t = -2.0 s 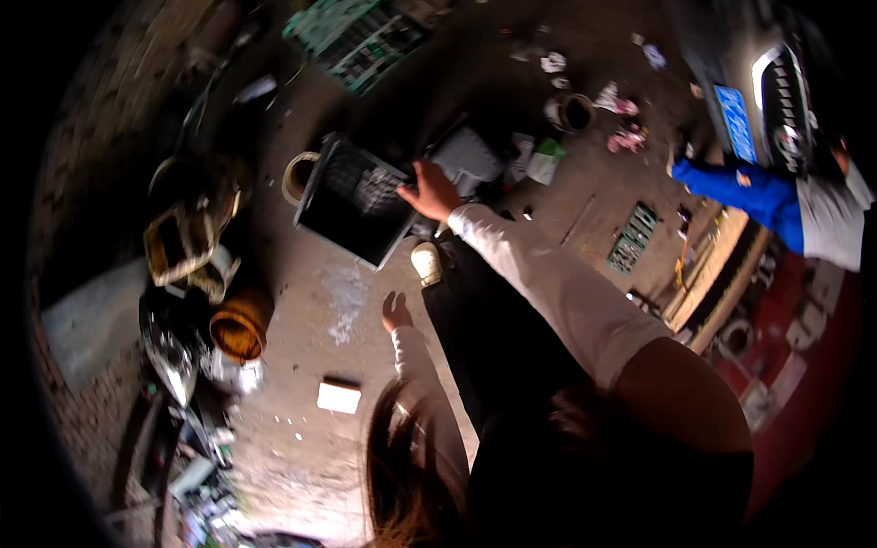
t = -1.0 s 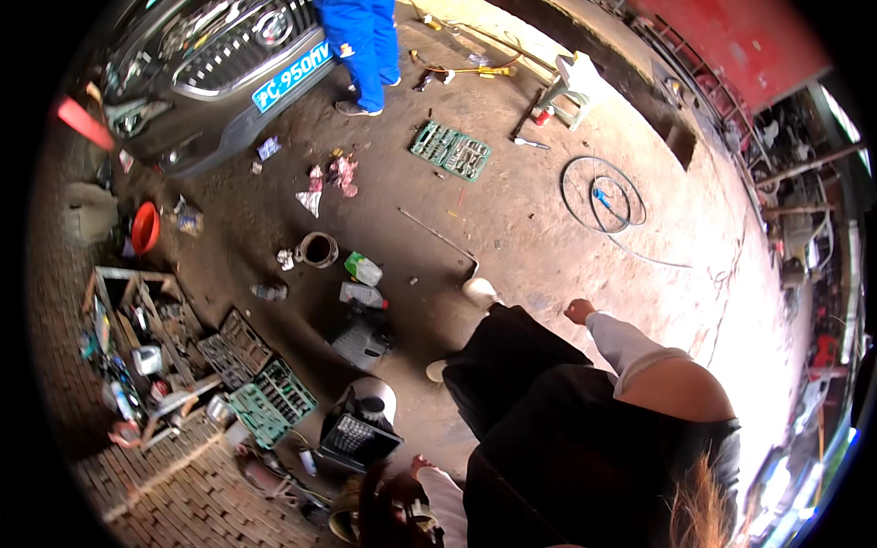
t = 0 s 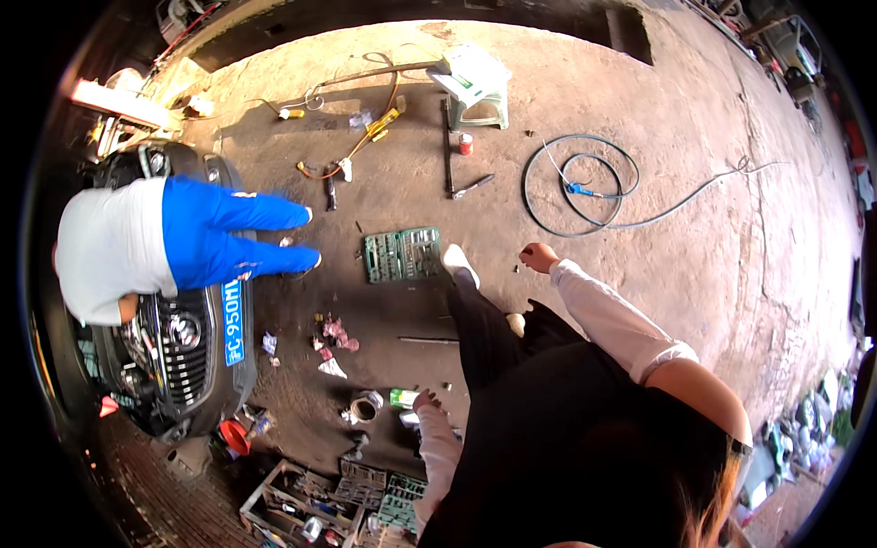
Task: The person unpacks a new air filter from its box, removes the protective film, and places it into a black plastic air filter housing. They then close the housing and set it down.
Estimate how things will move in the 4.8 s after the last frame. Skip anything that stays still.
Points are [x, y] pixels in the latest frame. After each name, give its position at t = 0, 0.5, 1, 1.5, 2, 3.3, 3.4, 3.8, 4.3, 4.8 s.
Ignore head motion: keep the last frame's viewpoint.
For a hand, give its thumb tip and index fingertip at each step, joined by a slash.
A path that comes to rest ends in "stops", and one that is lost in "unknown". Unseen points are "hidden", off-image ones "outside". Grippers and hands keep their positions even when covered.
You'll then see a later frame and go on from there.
grey air filter box: hidden [468, 86] [455, 79] [528, 78] [539, 62] [346, 318] [348, 333] [361, 334] [368, 294] [341, 268]
left hand: [425, 386]/[427, 387] [414, 219]/[415, 222] [448, 108]/[446, 115] [457, 111]/[457, 117] [495, 83]/[495, 86] [449, 356]/[391, 372] [449, 362]/[393, 385] [457, 344]/[413, 363] [461, 319]/[413, 326] [452, 310]/[399, 325]
right hand: [519, 255]/[521, 257] [517, 169]/[519, 175] [473, 107]/[471, 111] [548, 112]/[547, 118] [592, 116]/[593, 107] [337, 179]/[295, 194] [324, 184]/[282, 203] [324, 180]/[274, 199] [347, 190]/[302, 191] [329, 157]/[285, 165]

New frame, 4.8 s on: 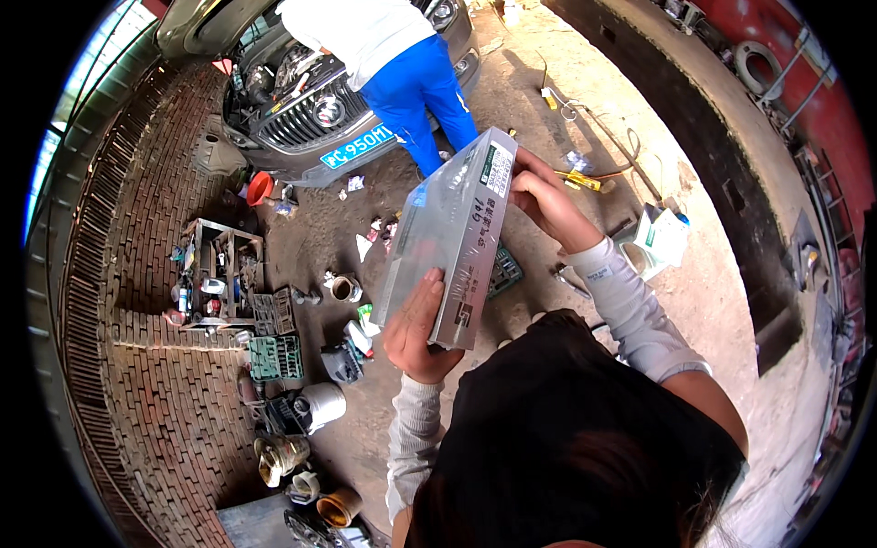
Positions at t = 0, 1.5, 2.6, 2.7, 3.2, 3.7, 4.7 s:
grey air filter box: [449, 238] [419, 240] [422, 291] [420, 289] [413, 246] [427, 241] [409, 262]
left hand: [459, 308]/[435, 280] [439, 280]/[413, 256] [420, 317]/[403, 278] [417, 314]/[400, 275] [420, 229]/[386, 218] [398, 231]/[395, 218] [413, 265]/[408, 253]
right hand: [512, 178]/[492, 149] [442, 311]/[422, 278] [471, 298]/[433, 270] [470, 297]/[433, 269] [429, 237]/[438, 220] [457, 211]/[452, 209] [452, 263]/[445, 270]

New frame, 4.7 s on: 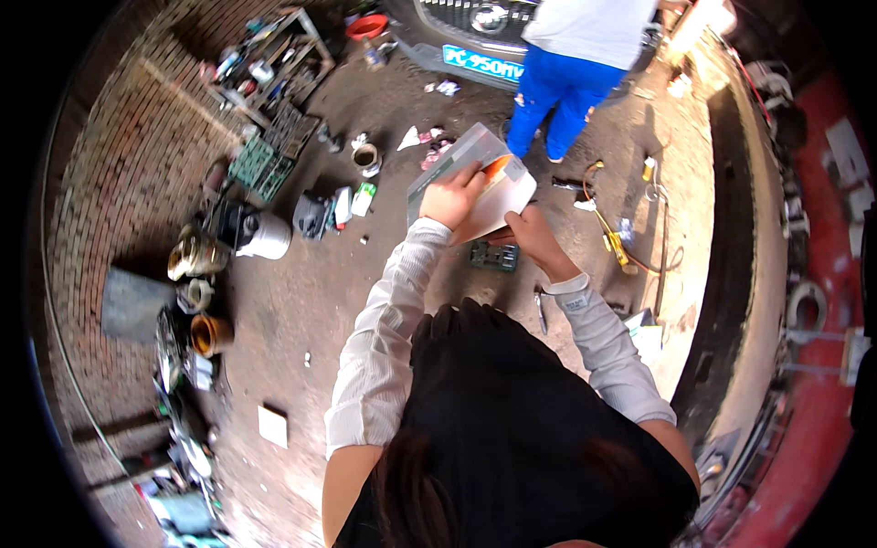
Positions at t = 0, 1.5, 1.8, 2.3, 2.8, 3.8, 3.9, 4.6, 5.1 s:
grey air filter box: [473, 182] [239, 314] [205, 340] [164, 323] [126, 311] [123, 294] [119, 286] [140, 266] [143, 259]
orange-rimmed air filter: [495, 169] hidden hidden hidden hidden hidden hidden [152, 271] [157, 266]
left hand: [473, 187]/[479, 175] [214, 363]/[211, 357] [191, 376]/[189, 373] [157, 351]/[155, 349] [120, 351]/[116, 346] [118, 332]/[111, 327] [115, 327]/[110, 325] [137, 334]/[143, 329] [155, 333]/[152, 324]
right hand: [506, 214]/[493, 215] [252, 224]/[269, 233] [208, 264]/[224, 267] [165, 259]/[180, 269] [125, 233]/[131, 245] [135, 256]/[131, 263] [136, 254]/[133, 260] [130, 219]/[126, 228] [130, 219]/[125, 229]

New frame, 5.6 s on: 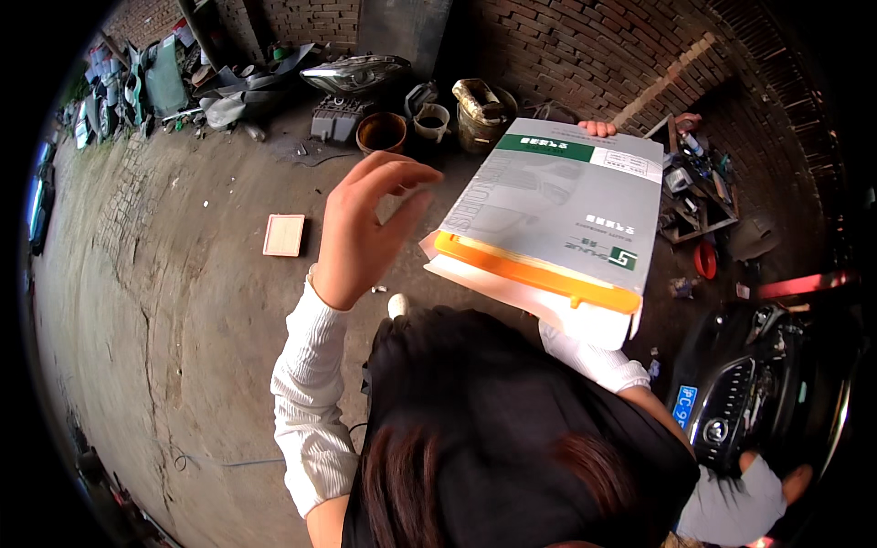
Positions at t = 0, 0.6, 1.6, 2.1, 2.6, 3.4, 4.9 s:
grey air filter box: [551, 216] [551, 159] [299, 186] [263, 195] stops
orange-rimmed air filter: [537, 273] [536, 189] [279, 105] [502, 135] [527, 202] [526, 195] [545, 206]
left hand: [426, 209]/[441, 187] [462, 212]/[468, 193] [234, 173]/[232, 170] [487, 138]/[481, 143] [504, 201]/[492, 187] [494, 192]/[491, 195] [527, 207]/[513, 196]
right hand: [621, 143]/[603, 121] [607, 146]/[589, 128] [335, 236]/[355, 164] [485, 201]/[515, 185] [549, 214]/[553, 221] [555, 214]/[558, 217] [573, 223]/[576, 224]

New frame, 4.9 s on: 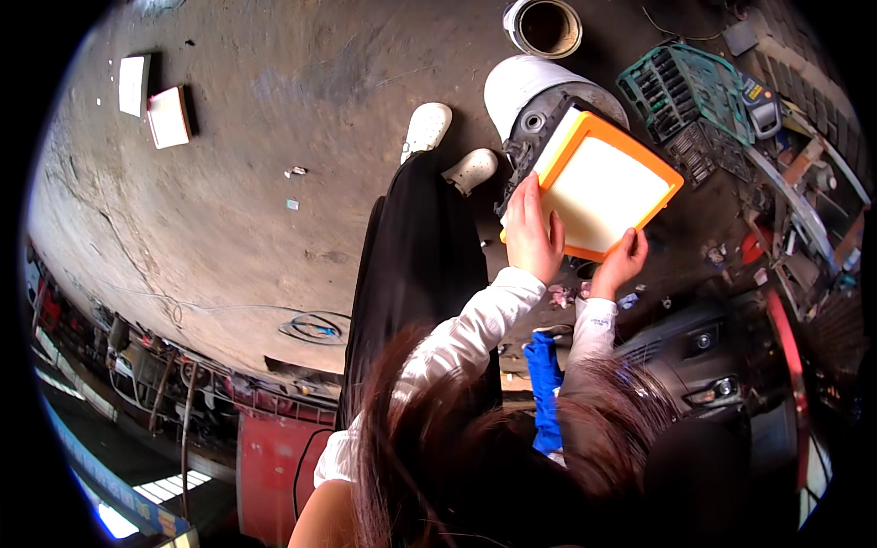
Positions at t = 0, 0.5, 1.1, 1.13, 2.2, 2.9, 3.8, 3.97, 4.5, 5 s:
orange-rimmed air filter: [603, 188] [609, 187] [614, 194] [616, 194] [579, 173] [605, 200] [591, 201] [585, 207] [580, 210] [574, 199]
left hand: [550, 211]/[532, 172] [542, 203]/[540, 170] [546, 197]/[545, 171] [547, 197]/[547, 171] [656, 205]/[672, 153] [637, 181]/[659, 145] [618, 186]/[635, 141] [605, 198]/[632, 154] [615, 190]/[633, 154] [623, 153]/[622, 147]
right hand: [631, 230]/[637, 228] [637, 238]/[637, 236] [645, 242]/[640, 236] [645, 242]/[640, 237] [616, 222]/[639, 213] [611, 212]/[637, 204] [590, 224]/[608, 225] [582, 232]/[599, 233] [574, 232]/[593, 230] [574, 228]/[599, 222]

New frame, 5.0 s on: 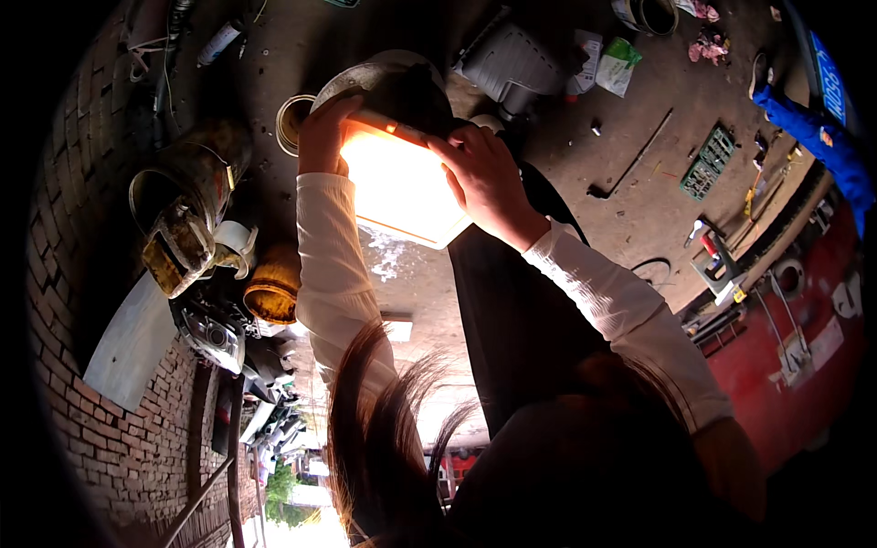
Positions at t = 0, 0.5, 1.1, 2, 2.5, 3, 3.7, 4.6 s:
orange-rimmed air filter: [404, 181] [422, 178] [400, 185] [398, 183] [392, 186] stops
left hand: [356, 100]/[357, 89] [359, 89]/[353, 93] [305, 109]/[306, 115] [356, 142]/[352, 126] [340, 151]/[302, 144] [363, 142]/[311, 128] [371, 133]/[314, 118] [367, 126]/[315, 111]
right hand: [452, 165]/[436, 139] [488, 179]/[519, 144] [466, 167]/[482, 153] [463, 169]/[480, 145] [457, 153]/[464, 134] [388, 148]/[375, 133] [408, 154]/[375, 135] [373, 132]/[382, 110]

